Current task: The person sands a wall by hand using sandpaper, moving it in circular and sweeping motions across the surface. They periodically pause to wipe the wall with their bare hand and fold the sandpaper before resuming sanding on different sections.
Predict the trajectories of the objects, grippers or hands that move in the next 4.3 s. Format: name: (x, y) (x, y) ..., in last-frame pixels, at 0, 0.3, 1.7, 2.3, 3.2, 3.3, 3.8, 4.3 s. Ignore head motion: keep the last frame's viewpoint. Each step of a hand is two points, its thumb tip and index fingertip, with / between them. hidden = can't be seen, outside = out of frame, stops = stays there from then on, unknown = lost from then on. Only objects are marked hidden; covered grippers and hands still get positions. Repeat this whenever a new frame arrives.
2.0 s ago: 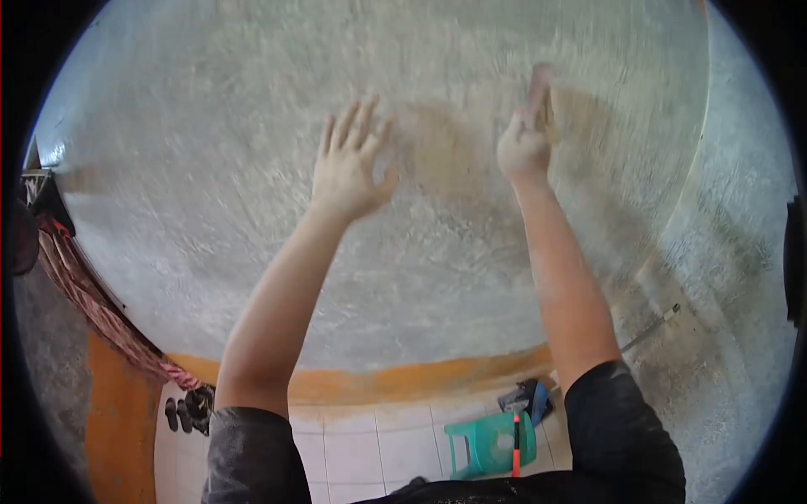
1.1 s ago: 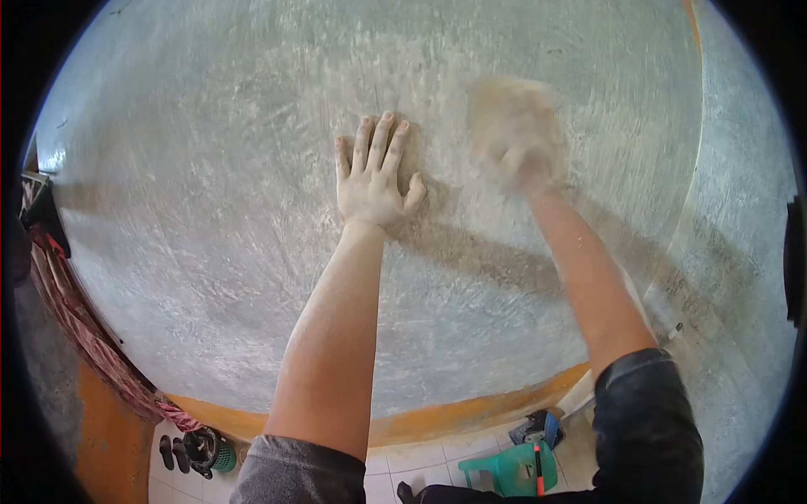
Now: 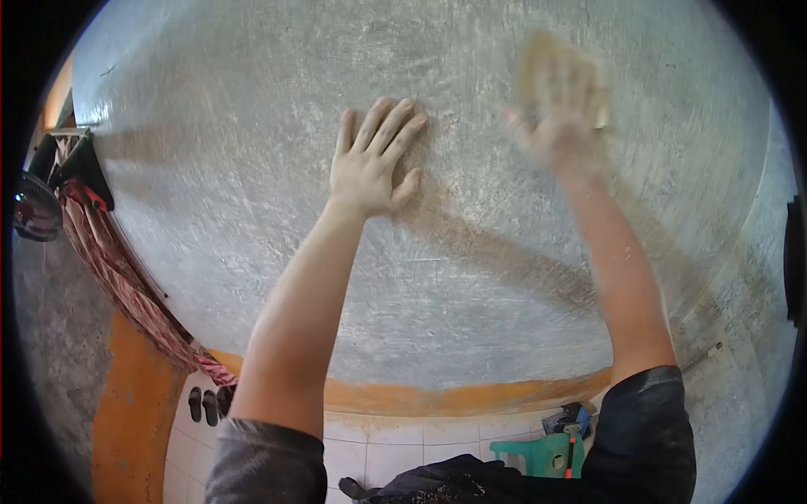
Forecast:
sheet of sandpaper: (562, 81) (565, 166) (469, 287) (460, 234) (404, 249) (384, 236) (356, 291) (289, 274)
left hand: (412, 172)/(420, 120) (352, 238)/(341, 198) (367, 310)/(337, 269) (377, 328)/(347, 293) (359, 334)/(342, 306) (350, 326)/(340, 303) (350, 311)/(323, 286) (292, 279)/(260, 267)
right hand: (521, 112)/(545, 63) (512, 178)/(547, 135) (444, 281)/(484, 265) (406, 255)/(448, 223) (363, 282)/(384, 241) (346, 279)/(361, 235) (346, 325)/(346, 291) (313, 306)/(306, 280)

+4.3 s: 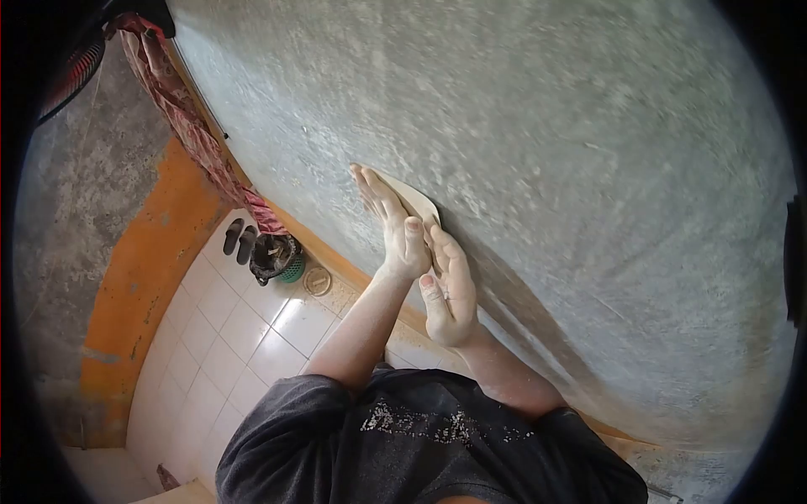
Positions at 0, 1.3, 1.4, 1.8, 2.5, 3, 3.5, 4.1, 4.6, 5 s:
sheet of sandpaper: (409, 205) (325, 170) (302, 161) (310, 170) (278, 127) (285, 116) (297, 122) (322, 134) (282, 109) (264, 80)
left hand: (412, 221)/(363, 167) (330, 171)/(296, 146) (313, 159)/(282, 144) (319, 169)/(289, 151) (297, 133)/(264, 115) (306, 125)/(267, 102) (318, 127)/(277, 104) (341, 150)/(296, 107) (303, 131)/(268, 91) (280, 105)/(246, 66)
right hand: (427, 278)/(433, 231) (301, 229)/(311, 190) (294, 222)/(305, 188) (281, 215)/(282, 188) (278, 203)/(292, 162) (298, 213)/(310, 167) (319, 210)/(321, 161) (328, 214)/(331, 157) (278, 130)/(291, 106) (282, 129)/(287, 122)

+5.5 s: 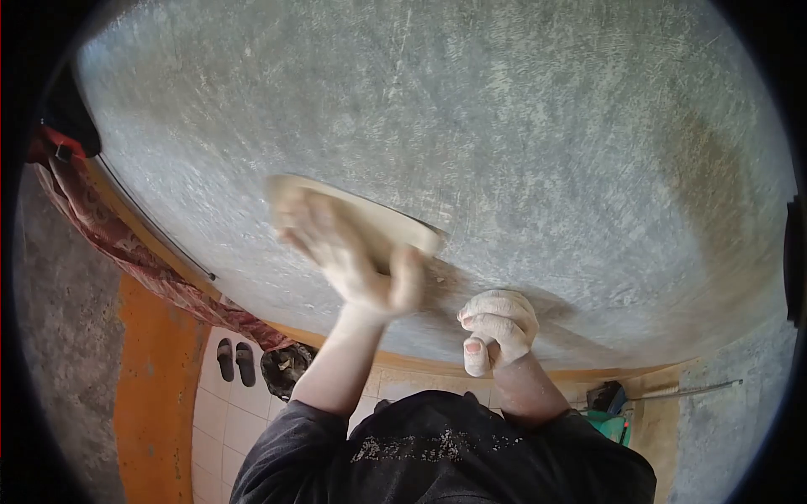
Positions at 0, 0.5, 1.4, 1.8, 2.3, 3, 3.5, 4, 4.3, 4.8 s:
sheet of sandpaper: (359, 224) (465, 244) (584, 262) (570, 293) (595, 280) (625, 290) (637, 305) (666, 308) (642, 291) (629, 299)
left hand: (389, 245)/(308, 208) (490, 272)/(435, 220) (601, 285)/(574, 241) (586, 300)/(553, 277) (606, 284)/(583, 257) (626, 292)/(614, 276) (638, 303)/(643, 282) (655, 313)/(682, 295) (646, 287)/(642, 271) (631, 293)/(632, 275)
right hand: (471, 336)/(471, 321) (582, 303)/(619, 303) (629, 332)/(648, 340) (647, 325)/(663, 338) (668, 336)/(675, 332) (657, 360)/(663, 355) (683, 340)/(689, 336) (705, 339)/(703, 330) (699, 350)/(699, 343) (693, 356)/(694, 348)

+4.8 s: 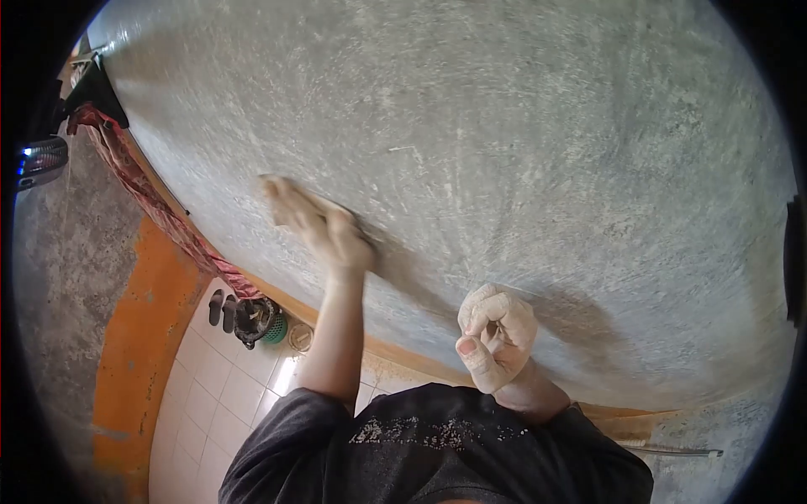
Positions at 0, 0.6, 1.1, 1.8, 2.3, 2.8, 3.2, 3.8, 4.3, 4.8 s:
sheet of sandpaper: (315, 212) (348, 239) (329, 251) (312, 186) (357, 165) (481, 207) (483, 90) (602, 147) (750, 200) (671, 263)
left hand: (342, 214)/(288, 180) (354, 245)/(308, 211) (349, 257)/(304, 225) (355, 209)/(291, 151) (409, 207)/(378, 125) (503, 243)/(536, 164) (541, 170)/(561, 50) (427, 285)/(481, 202) (474, 262)/(475, 204) (492, 291)/(500, 261)
right hand: (456, 339)/(470, 330) (391, 331)/(408, 326) (371, 290)/(387, 286) (426, 318)/(440, 320) (513, 334)/(520, 334) (499, 333)/(511, 332) (540, 337)/(561, 328) (560, 221)/(612, 136) (643, 222)/(706, 159) (598, 276)/(667, 241)

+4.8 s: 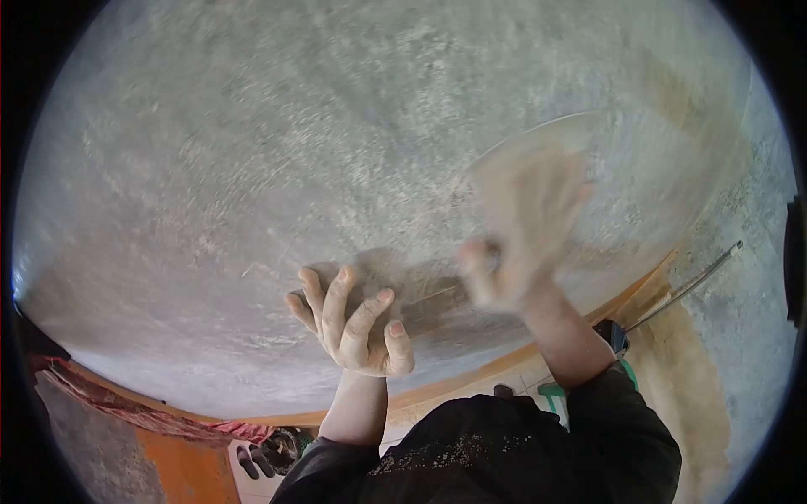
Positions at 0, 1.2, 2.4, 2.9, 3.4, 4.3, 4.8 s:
sheet of sandpaper: (535, 174) (490, 265) (366, 326) (418, 325) (496, 320) (514, 336) (515, 341)
left hand: (396, 322)/(387, 293) (446, 328)/(444, 300) (365, 364)/(313, 346) (370, 368)/(316, 348) (378, 368)/(334, 351) (457, 377)/(454, 370) (468, 375)/(462, 371)
right hand: (476, 241)/(515, 160) (478, 311)/(502, 251) (358, 360)/(380, 305) (391, 352)/(419, 310) (465, 316)/(481, 300) (538, 316)/(514, 303) (541, 317)/(518, 307)

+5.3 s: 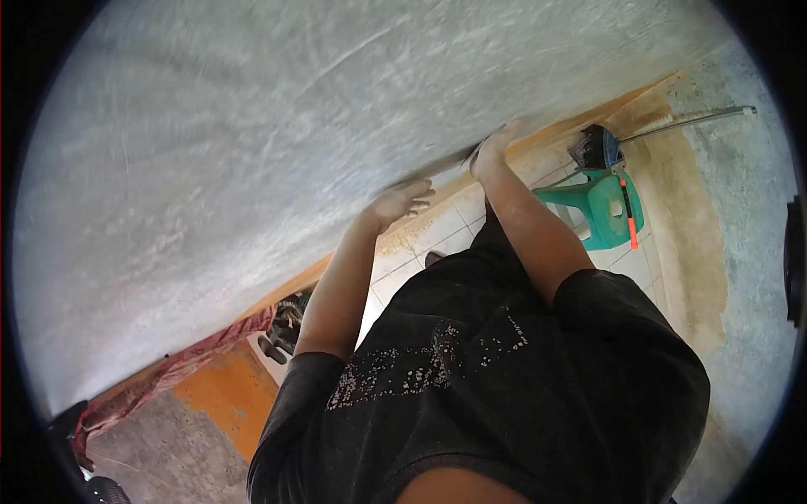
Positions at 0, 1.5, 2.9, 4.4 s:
sheet of sandpaper: (492, 142) (514, 136) (491, 142) (393, 181)
left hand: (427, 182)/(430, 185) (467, 157)/(451, 164) (408, 181)/(410, 190) (273, 259)/(314, 216)
right hand: (517, 119)/(489, 111) (538, 117)/(496, 108) (507, 122)/(476, 122) (376, 228)/(375, 183)

